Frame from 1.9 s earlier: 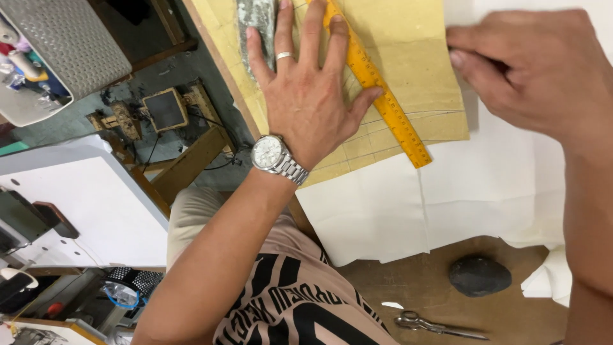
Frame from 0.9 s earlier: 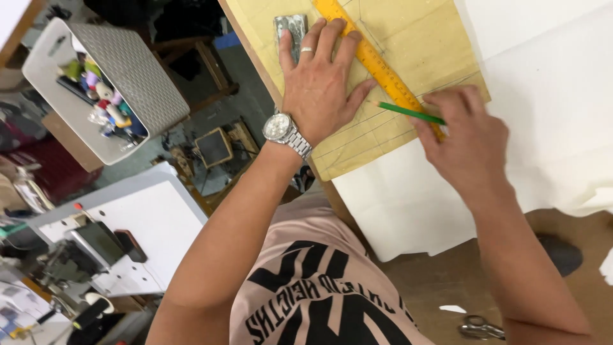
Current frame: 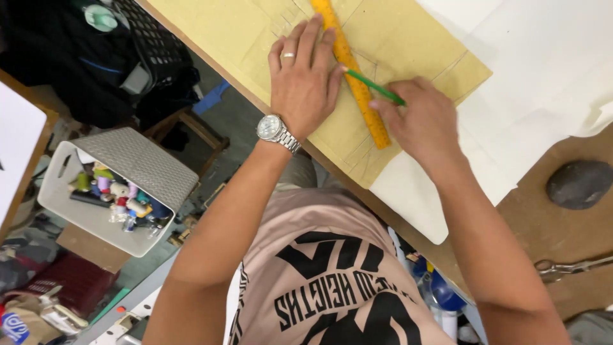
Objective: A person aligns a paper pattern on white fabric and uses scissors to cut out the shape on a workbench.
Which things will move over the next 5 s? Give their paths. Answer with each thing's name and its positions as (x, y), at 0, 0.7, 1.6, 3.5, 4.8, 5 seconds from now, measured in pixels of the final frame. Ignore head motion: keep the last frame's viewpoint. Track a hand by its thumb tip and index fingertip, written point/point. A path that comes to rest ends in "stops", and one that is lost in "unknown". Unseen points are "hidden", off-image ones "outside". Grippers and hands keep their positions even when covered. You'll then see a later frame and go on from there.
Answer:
green pencil: (375, 87) (503, 25) hidden (403, 132) (254, 127) (255, 127)
orange ruler: (351, 72) (354, 74) (351, 80) (381, 117) (309, 111) (296, 110)
yellow paper pattern: (383, 43) (385, 67) (380, 72) (238, 18) (245, 50) (245, 50)
left hand: (343, 65)/(332, 30) (355, 82)/(331, 23) (356, 79)/(333, 25) (273, 95)/(300, 67) (264, 137)/(282, 119) (262, 138)/(283, 121)
right hand: (375, 102)/(385, 93) (470, 54)/(447, 58) (409, 99)/(432, 95) (383, 136)/(406, 129) unknown

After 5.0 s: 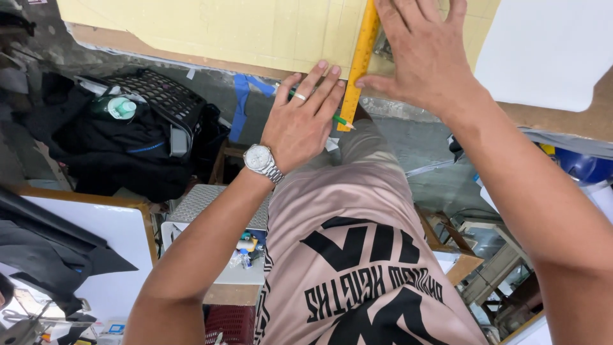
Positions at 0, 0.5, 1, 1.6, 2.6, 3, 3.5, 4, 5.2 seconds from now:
green pencil: (321, 108) (320, 112) (321, 113) (331, 120) (332, 54) (332, 24) (376, 53) (379, 66) outside
orange ruler: (362, 58) (357, 59) (357, 60) (360, 49) (359, 120) stops
yellow paper pattern: (273, 31) (273, 31) (273, 31) (273, 31) outside outside outside outside outside
left hand: (333, 115)/(345, 84) (333, 120)/(349, 88) (333, 121)/(350, 87) (318, 118)/(334, 83) (387, 59)/(394, 34) (335, 26)/(341, 9) (364, 66)/(355, 22) (356, 73)/(358, 64) outside
right hand: (360, 84)/outside (358, 86)/outside (356, 84)/outside (353, 85)/outside (347, 88)/outside (375, 97)/(394, 39) (410, 110)/(425, 80) (358, 4)/outside (358, 50)/outside

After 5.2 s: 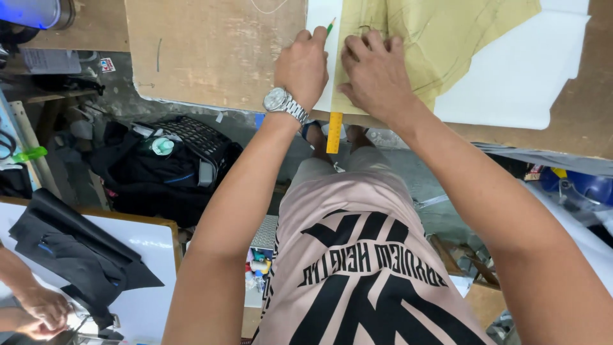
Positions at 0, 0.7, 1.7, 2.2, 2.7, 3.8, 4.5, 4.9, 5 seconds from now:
green pencil: (329, 30) (314, 143) (347, 184) (333, 155) (319, 127) (318, 144) (106, 45) (177, 49) (202, 54)
orange ruler: (334, 132) (334, 132) (334, 132) (334, 132) (330, 74) (309, 76) (304, 79) (302, 132) (302, 132)
yellow paper pattern: (421, 43) (430, 45) (412, 36) (313, 29) (302, 58) (275, 71) (271, 64) (282, 35) (341, 23)
left hand: (322, 54)/(321, 34) (304, 159)/(309, 147) (340, 192)/(352, 182) (347, 133)/(348, 134) (309, 142)/(310, 131) (307, 153)/(311, 146) (151, 46)/(113, 49) (205, 42)/(210, 52) (350, 84)/(345, 78)
right hand: (340, 89)/(351, 52) (350, 81)/(358, 45) (464, 57)/(481, 64) (310, 66)/(313, 51) (326, 109)/(335, 54) (308, 104)/(322, 48) (315, 110)/(322, 48) (309, 108)/(318, 46) (308, 109)/(316, 46)

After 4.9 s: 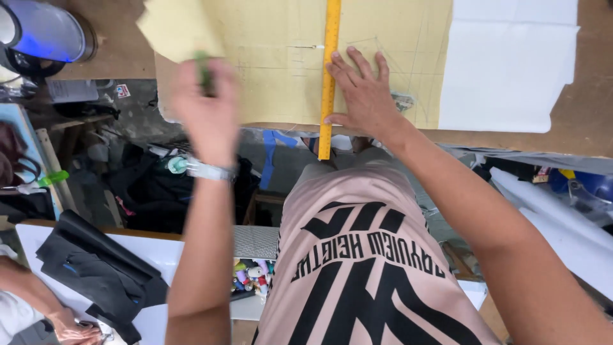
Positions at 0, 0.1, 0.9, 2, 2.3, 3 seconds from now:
green pencil: (204, 75) (226, 77) (345, 92) (306, 81) (321, 40) (257, 85)
yellow paper pattern: (297, 58) (353, 45) (411, 62) (413, 58) (423, 68) (389, 58)
left hand: (229, 67)/(233, 75) (364, 99)/(358, 94) (335, 102)/(332, 84) (300, 101)/(302, 75) (312, 66)/(316, 47) (262, 96)/(258, 79)
right hand: (321, 123)/(328, 65) (320, 123)/(327, 66) (339, 125)/(346, 114) (329, 95)/(334, 50) (330, 95)/(337, 51) (392, 66)/(410, 33)

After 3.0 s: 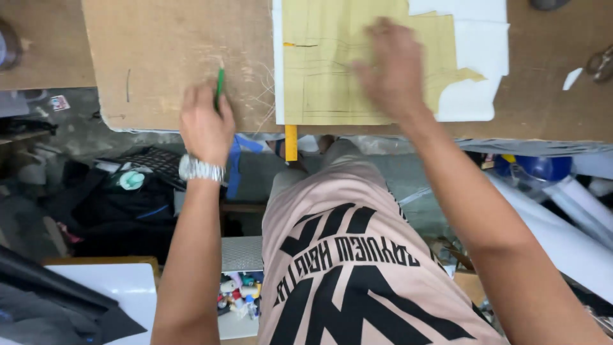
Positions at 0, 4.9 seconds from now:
green pencil: (219, 88) (264, 80)
left hand: (225, 100)/(220, 83) (374, 132)/(374, 117)

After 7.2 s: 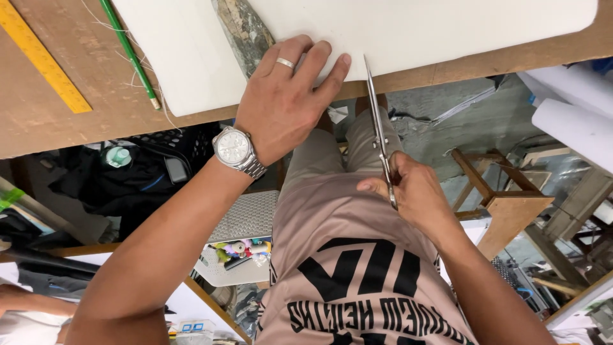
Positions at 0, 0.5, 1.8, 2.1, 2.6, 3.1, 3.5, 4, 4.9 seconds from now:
white fabric: (359, 34) (358, 28) (370, 14) outside outside outside outside outside outside
metal scissors: (380, 137) (384, 125) (405, 94) (406, 83) (404, 63) (403, 52) (401, 57) (398, 57) (387, 27)
left hand: (316, 75)/(345, 58) (321, 75)/(344, 58) (338, 79)/(345, 56) (336, 76)/(344, 55) (339, 72)/(342, 53) (336, 67)/(332, 59) (328, 28)/outside (323, 35)/(289, 2) (327, 34)/outside
right hand: (362, 184)/(385, 191) (365, 174)/(391, 173) (399, 151)/(446, 135) (401, 141)/(438, 125) (410, 121)/(448, 106) (403, 111)/(439, 97) (402, 122)/(432, 111) (394, 121)/(417, 111) (388, 94)/(435, 74)

